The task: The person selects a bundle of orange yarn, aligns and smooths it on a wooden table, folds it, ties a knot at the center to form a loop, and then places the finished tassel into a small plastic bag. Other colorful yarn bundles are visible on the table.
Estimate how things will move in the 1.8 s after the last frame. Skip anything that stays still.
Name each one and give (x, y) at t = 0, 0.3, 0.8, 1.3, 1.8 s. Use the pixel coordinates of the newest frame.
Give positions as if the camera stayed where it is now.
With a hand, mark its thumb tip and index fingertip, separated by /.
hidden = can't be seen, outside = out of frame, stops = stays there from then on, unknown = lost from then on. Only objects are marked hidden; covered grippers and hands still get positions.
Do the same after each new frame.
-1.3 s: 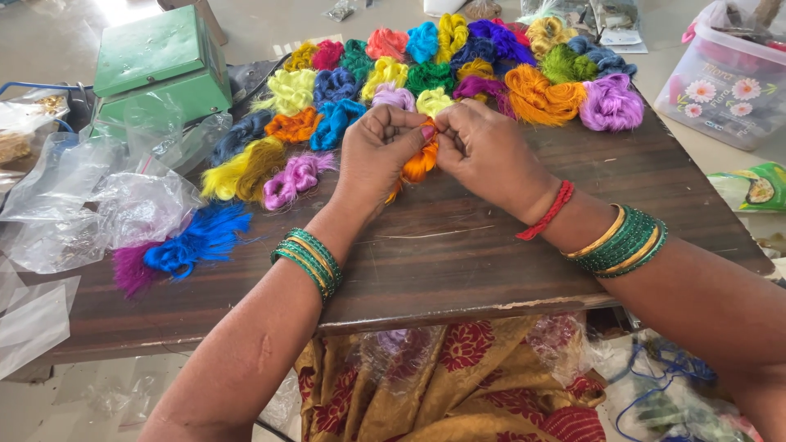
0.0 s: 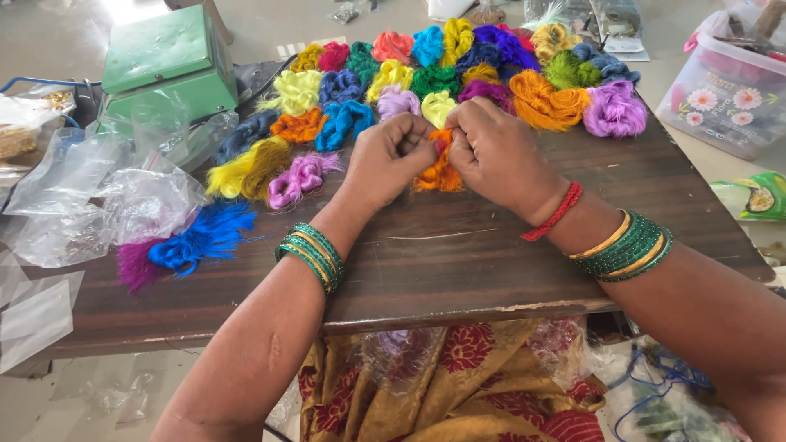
right hand: (457, 133)/(456, 123) (456, 132)/(451, 124) (446, 151)/(440, 137) (450, 144)/(451, 130) (469, 131)/(466, 124)

